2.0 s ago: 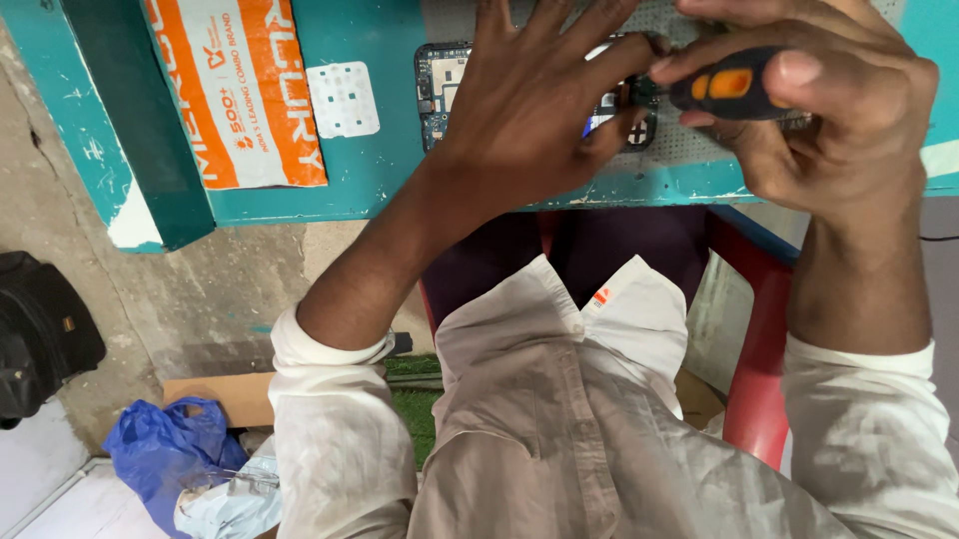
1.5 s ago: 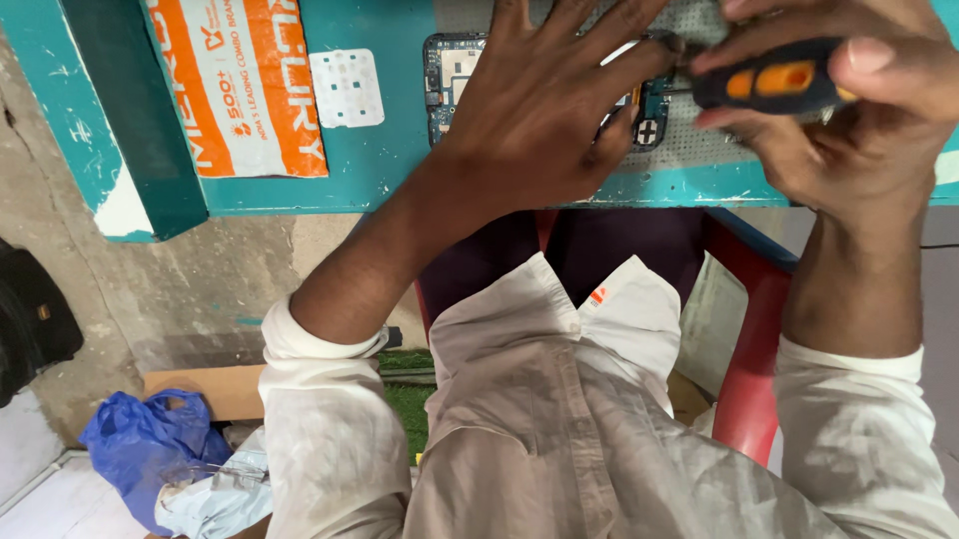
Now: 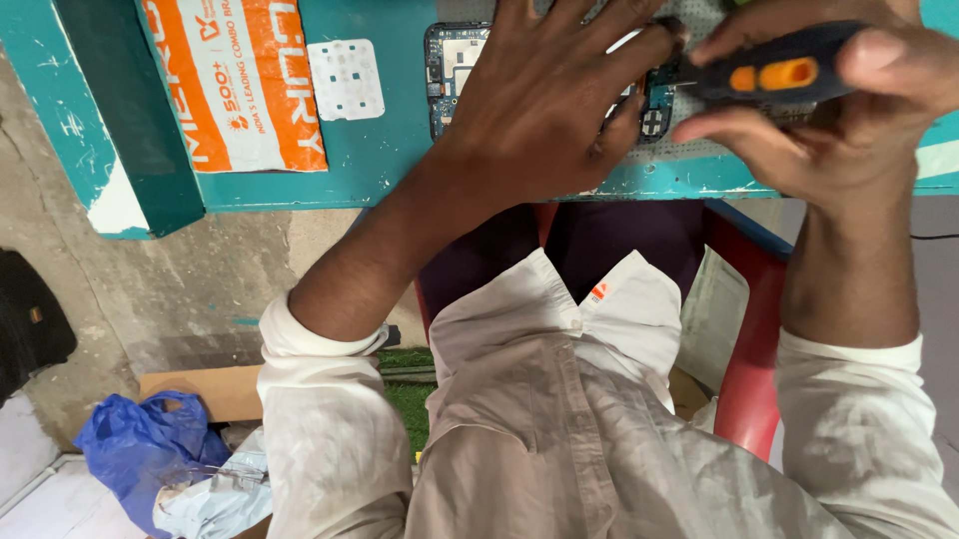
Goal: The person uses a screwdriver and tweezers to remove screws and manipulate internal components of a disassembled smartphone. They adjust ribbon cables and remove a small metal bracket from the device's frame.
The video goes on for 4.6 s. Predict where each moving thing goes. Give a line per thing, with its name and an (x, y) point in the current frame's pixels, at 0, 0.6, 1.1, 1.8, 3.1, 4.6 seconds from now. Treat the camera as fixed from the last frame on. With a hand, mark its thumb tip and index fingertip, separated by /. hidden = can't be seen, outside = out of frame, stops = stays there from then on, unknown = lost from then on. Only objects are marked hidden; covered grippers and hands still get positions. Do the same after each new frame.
opened smartphone: (548, 84) (547, 84) (550, 83) (546, 79) (542, 87) (572, 56)
black and orange screwdriver: (724, 79) (716, 79) (720, 54) (692, 55) hidden hidden
left hand: (618, 101)/(653, 44) (619, 101)/(655, 47) (631, 98)/(657, 50) (646, 86)/(672, 24) (650, 137)/(660, 36) (631, 100)/(627, 20)
right hand: (670, 128)/(844, 47) (698, 104)/(841, 45) (685, 119)/(818, 49) (703, 71)/(767, 24) (870, 35)/(845, 27) (702, 65)/(700, 50)

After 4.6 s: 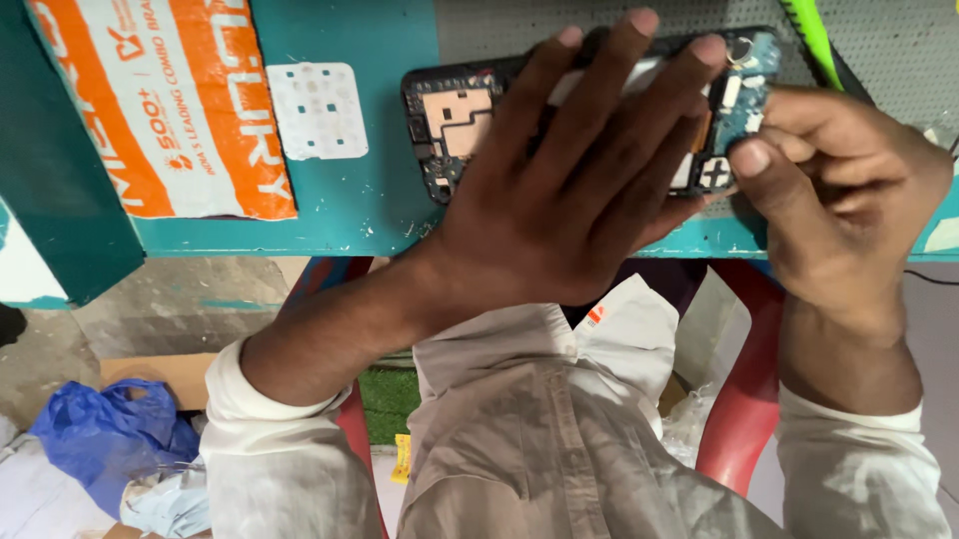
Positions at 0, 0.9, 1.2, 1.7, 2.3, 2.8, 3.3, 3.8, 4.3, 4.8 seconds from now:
opened smartphone: (590, 117) (614, 120) (636, 98) (521, 86) (527, 49) (523, 52) (516, 62) (524, 60) (530, 62) (534, 72)
green and black toothbrush: (803, 15) (803, 15) (803, 15) (803, 15) (901, 5) (858, 178) (821, 176) (809, 170) (788, 201) (873, 163)
left hand: (658, 188)/(663, 95) (639, 213)/(676, 139) (656, 309)/(693, 270) (625, 216)/(638, 181) (590, 161)/(598, 118) (595, 146)/(593, 122) (598, 158)/(600, 156) (598, 159)/(599, 140) (596, 156)/(591, 124) (599, 158)/(604, 124)
right hand: (745, 139)/(743, 115) (786, 138)/(773, 121) (832, 145)/(799, 126) (699, 178)/(694, 151) (860, 63)/(888, 16) (771, 146)/(790, 130) (752, 148)/(744, 141) (744, 148)/(739, 146) (773, 197)/(735, 186) (716, 177)/(733, 149)

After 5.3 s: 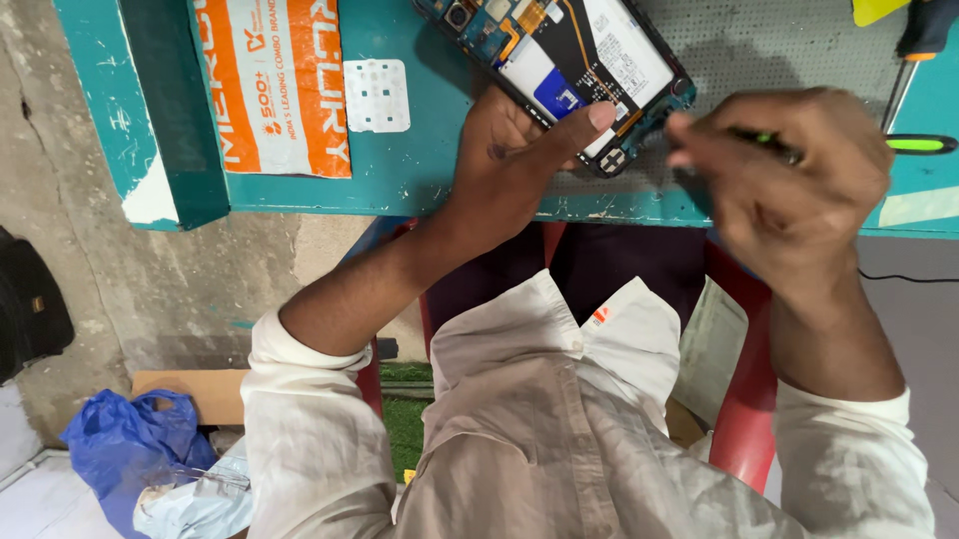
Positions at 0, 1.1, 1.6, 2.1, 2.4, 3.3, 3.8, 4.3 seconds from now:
opened smartphone: (551, 54) (555, 55) (551, 51) (546, 47) (551, 48) (538, 42) stops
green and black toothbrush: (794, 145) (777, 133) (756, 150) (807, 134) (787, 138) (740, 155) (750, 142) (735, 156)
left hand: (596, 119)/(596, 132) (599, 114)/(597, 115) (588, 106)/(588, 84) (573, 98)/(598, 77) (581, 96)/(606, 74) (577, 95)/(597, 73) (576, 96)/(594, 80) (567, 90)/(589, 71)
right hand: (689, 141)/(674, 128) (721, 118)/(711, 116) (691, 141)/(685, 145) (764, 110)/(748, 102) (755, 114)/(744, 108) (673, 139)/(672, 152) (684, 133)/(678, 138) (681, 146)/(676, 157)

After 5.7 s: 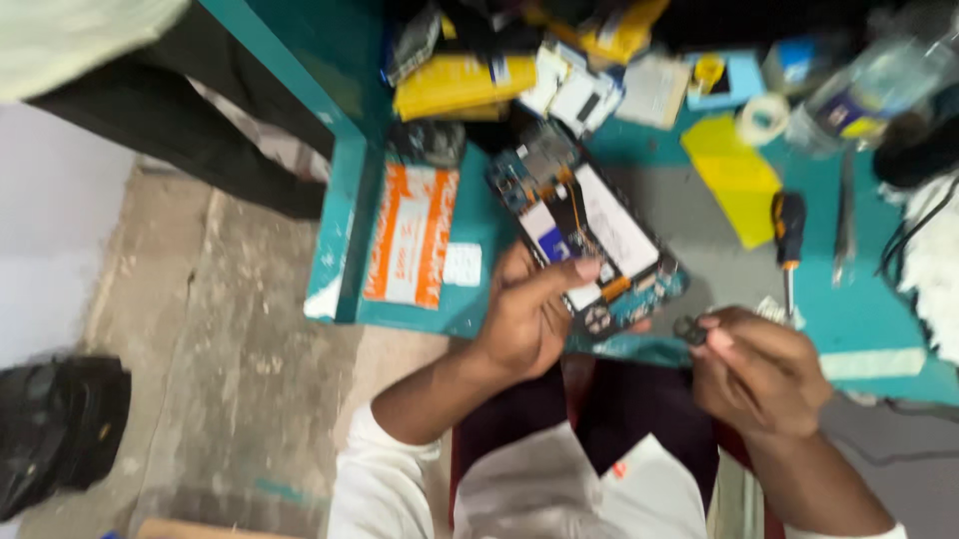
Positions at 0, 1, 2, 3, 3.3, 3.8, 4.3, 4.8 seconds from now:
opened smartphone: (584, 232) (675, 272) (611, 267) (592, 242) stops
green and black toothbrush: (734, 352) (816, 336) (780, 301) (752, 285) (732, 299) (722, 301) (717, 296) (711, 296)
left hand: (585, 274)/(605, 239) (633, 372)/(606, 321) (625, 310)/(662, 293) (624, 257)/(669, 218) (625, 257)/(664, 214) (619, 252)/(661, 208) (622, 255)/(660, 209) (645, 268)/(662, 211)
right hand: (699, 331)/(713, 332) (761, 298)/(748, 283) (741, 312)/(750, 243) (713, 278)/(732, 260) (684, 285)/(698, 265) (682, 284)/(695, 264) (676, 282)/(690, 264) (673, 279)/(689, 260)

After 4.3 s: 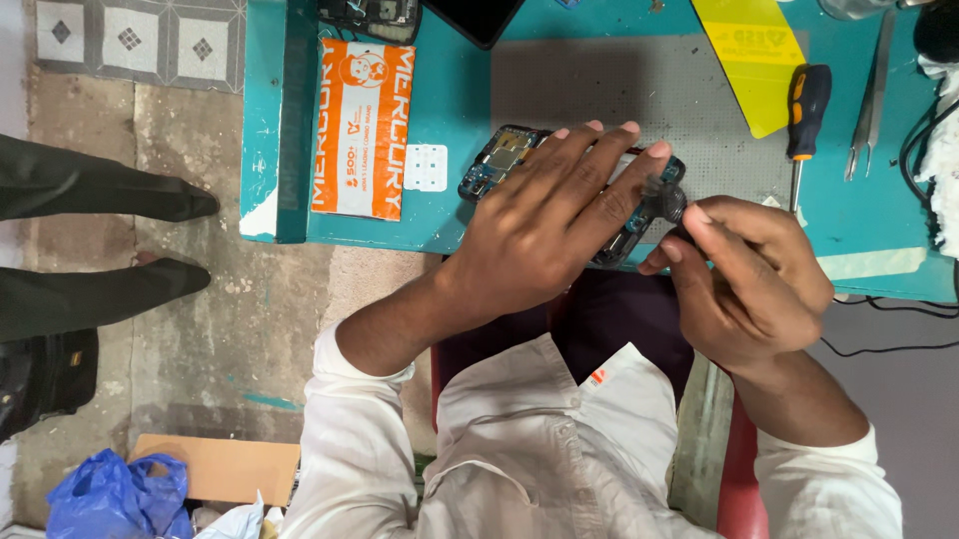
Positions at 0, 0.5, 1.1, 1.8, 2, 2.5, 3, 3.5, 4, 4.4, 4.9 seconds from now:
green and black toothbrush: (715, 250) (709, 250) (708, 250) (708, 241) (708, 239) (716, 240) (714, 244) (744, 229) (736, 237) (729, 241) (727, 242)
left hand: (610, 203)/(657, 147) (635, 218)/(659, 150) (637, 220)/(661, 154) (618, 207)/(661, 154) (613, 207)/(660, 152) (618, 212)/(650, 151) (616, 214)/(641, 153) (603, 202)/(644, 142) (605, 210)/(645, 152) stops
right hand: (669, 233)/(687, 213) (666, 230)/(687, 209) (667, 231)/(689, 207) (669, 227)/(678, 216) (664, 228)/(672, 220) (665, 228)/(669, 221) (662, 238)/(667, 235) (694, 224)/(706, 212) (681, 233)/(692, 216) (671, 233)/(684, 220) (671, 233)/(684, 225)

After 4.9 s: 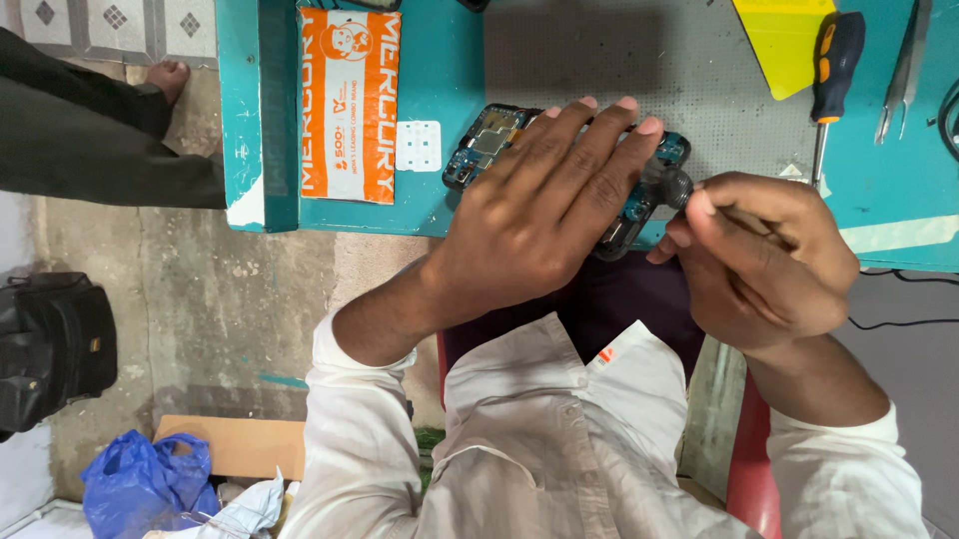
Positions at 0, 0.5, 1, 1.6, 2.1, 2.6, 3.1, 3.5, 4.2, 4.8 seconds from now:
opened smartphone: (566, 178) (574, 183) (585, 190) (591, 198) (590, 197) (586, 200) (581, 192) (571, 180) (565, 182) (563, 182)
green and black toothbrush: (739, 219) (776, 223) (780, 204) (775, 186) (765, 194) (765, 177) (795, 154) (776, 210) (760, 248) (733, 259)
left hand: (604, 187)/(647, 119) (607, 197)/(657, 132) (620, 209)/(669, 160) (618, 210)/(676, 162) (631, 214)/(679, 168) (617, 224)/(664, 181) (611, 209)/(666, 167) (602, 205)/(657, 150) (608, 200)/(652, 146) (611, 212)/(645, 150)
right hand: (677, 210)/(690, 202) (715, 208)/(743, 182) (685, 229)/(719, 202) (691, 206)/(717, 186) (685, 206)/(703, 195) (704, 200)/(700, 188) (739, 176)/(738, 162) (727, 204)/(739, 178) (705, 226)/(731, 201) (676, 221)/(694, 212)

